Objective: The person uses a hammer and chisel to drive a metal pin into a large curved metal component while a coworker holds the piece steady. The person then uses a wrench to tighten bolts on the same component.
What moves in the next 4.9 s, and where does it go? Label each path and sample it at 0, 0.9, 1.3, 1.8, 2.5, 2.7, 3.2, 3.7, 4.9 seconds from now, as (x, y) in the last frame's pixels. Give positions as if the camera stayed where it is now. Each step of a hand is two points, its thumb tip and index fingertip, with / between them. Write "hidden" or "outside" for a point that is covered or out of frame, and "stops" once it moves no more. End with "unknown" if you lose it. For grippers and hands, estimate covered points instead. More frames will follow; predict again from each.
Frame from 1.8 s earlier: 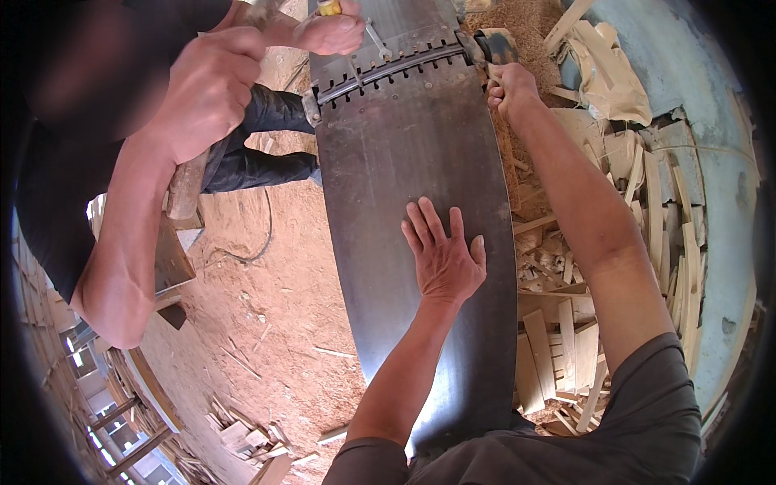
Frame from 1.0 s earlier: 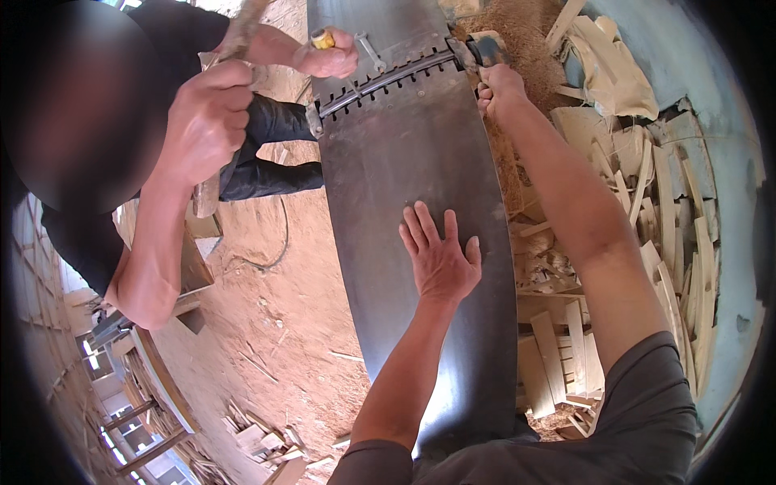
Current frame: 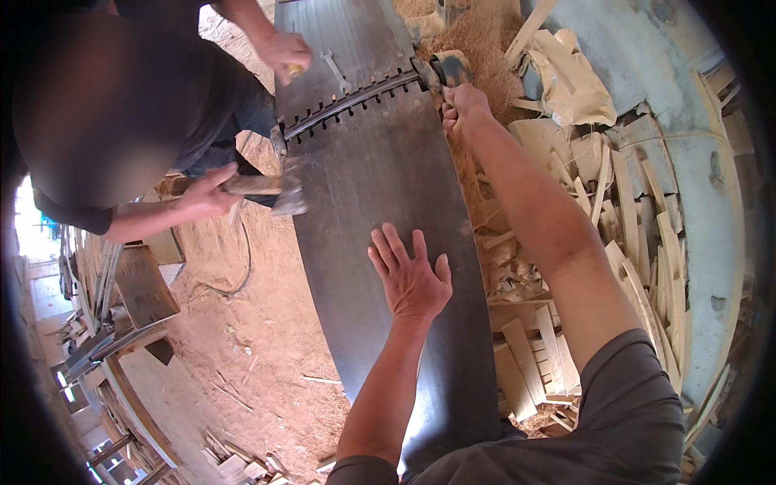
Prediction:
short tapered wooden stick: (441, 95) (475, 230) (519, 312) (455, 428) (317, 385) (336, 371) (418, 288) (470, 154) (466, 117)
left hand: (441, 258)/(413, 232) (443, 255)/(416, 230) (437, 247)/(408, 220) (417, 399)/(408, 366) (321, 391)/(331, 386) (331, 368)/(340, 363) (324, 261)/(331, 263) (315, 281)/(326, 285) (328, 301)/(320, 300)
right hand: (448, 93)/(450, 92) (472, 253)/(474, 237) (517, 354)/(530, 324) (443, 456)/(460, 439) (327, 423)/(339, 407) (348, 397)/(358, 378) (434, 332)/(445, 315) (476, 199)/(489, 170) (480, 140)/(480, 131)

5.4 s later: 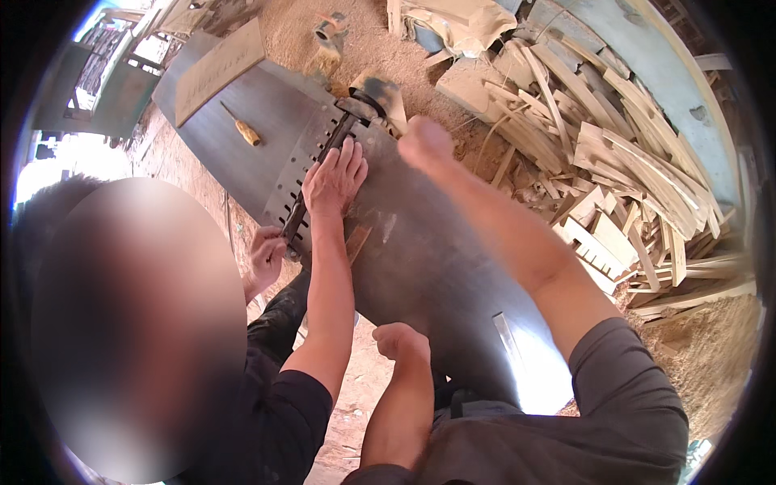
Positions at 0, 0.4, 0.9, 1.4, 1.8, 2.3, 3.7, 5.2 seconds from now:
short tapered wooden stick: (400, 122) (399, 122) (403, 131) (497, 212) (476, 342) (365, 447) (205, 377) hidden
left hand: (399, 332)/(395, 335) (392, 333)/(395, 335) (395, 330)/(399, 332) (392, 327)/(404, 327) (388, 305)/(399, 301) (353, 445)/(348, 435) (195, 360)/(196, 348) (82, 350)/(73, 328)
right hand: (415, 140)/(417, 136) (417, 140)/(418, 136) (407, 135)/(410, 137) (521, 236)/(514, 209) (491, 375)/(490, 343) (373, 459)/(362, 439) (206, 400)/(210, 390) (231, 302)/(239, 304)

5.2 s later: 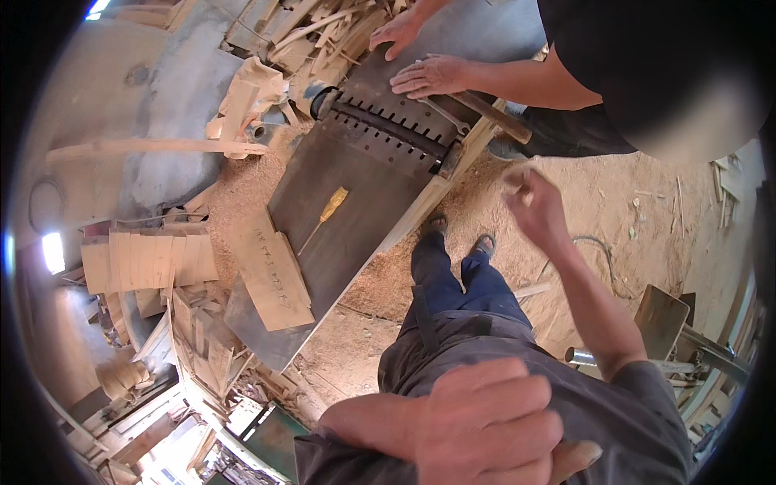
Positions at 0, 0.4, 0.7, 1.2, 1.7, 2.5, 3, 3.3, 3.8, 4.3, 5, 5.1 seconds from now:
wooden-handled hatchet hammer: (487, 110) (480, 101) (483, 108) (513, 208) (493, 297) (462, 243) (467, 267) (459, 268) (463, 276) (457, 288) (462, 279) (461, 279)
yellow-handled screwdriver: (327, 213) (327, 213) (353, 202) (378, 204) (454, 215) (375, 72) (375, 72) (375, 72) (405, 168) (456, 215) (477, 192) (479, 193)
left hand: (574, 401)/(528, 414) (397, 232)/(392, 224) (359, 212)/(353, 192) (395, 214)/(394, 202) (476, 248)/(476, 244) (305, 109)/(358, 63) (290, 94)/(321, 44) (294, 97)/(315, 45) (428, 181)/(437, 163) (470, 240)/(489, 227) (500, 217)/(499, 206) (503, 217)/(501, 207)
right hand: (513, 199)/(514, 184) (509, 137)/(516, 123) (499, 136)/(507, 131) (494, 260)/(505, 258) (486, 293)/(485, 301) (441, 266)/(447, 273) (451, 278)/(455, 284) (445, 284)/(448, 290) (449, 289)/(453, 294) (449, 295)/(453, 301) stops

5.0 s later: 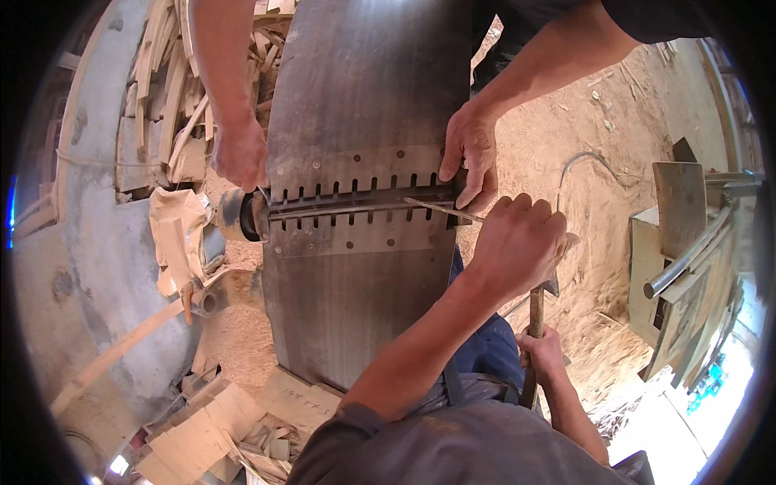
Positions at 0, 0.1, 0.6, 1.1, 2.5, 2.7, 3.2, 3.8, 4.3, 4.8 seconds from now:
wooden-handled hatchet hammer: (536, 325) (535, 325) (564, 312) (569, 298) (569, 274) (600, 280) (591, 290) (604, 266) (563, 266) (594, 262)
yellow-handled screwdriver: (500, 224) (500, 222) (498, 209) (492, 207) (465, 211) (499, 218) (494, 208) (486, 205) stops
left hand: (554, 246)/(551, 236) (553, 240)/(548, 233) (546, 212)/(546, 211) (540, 208)/(536, 206) (512, 213)/(508, 213) (549, 222)/(546, 221) (541, 209)/(539, 207) (530, 205)/(528, 202) stops
right hand: (516, 337)/(525, 341) (517, 336)/(524, 342) (545, 318)/(548, 316) (548, 300)/(555, 296) (548, 278)/(555, 278) (584, 273)/(590, 276) (571, 289)/(576, 294) (578, 258)/(580, 261) (553, 266)/(558, 269) (572, 269)/(578, 271)

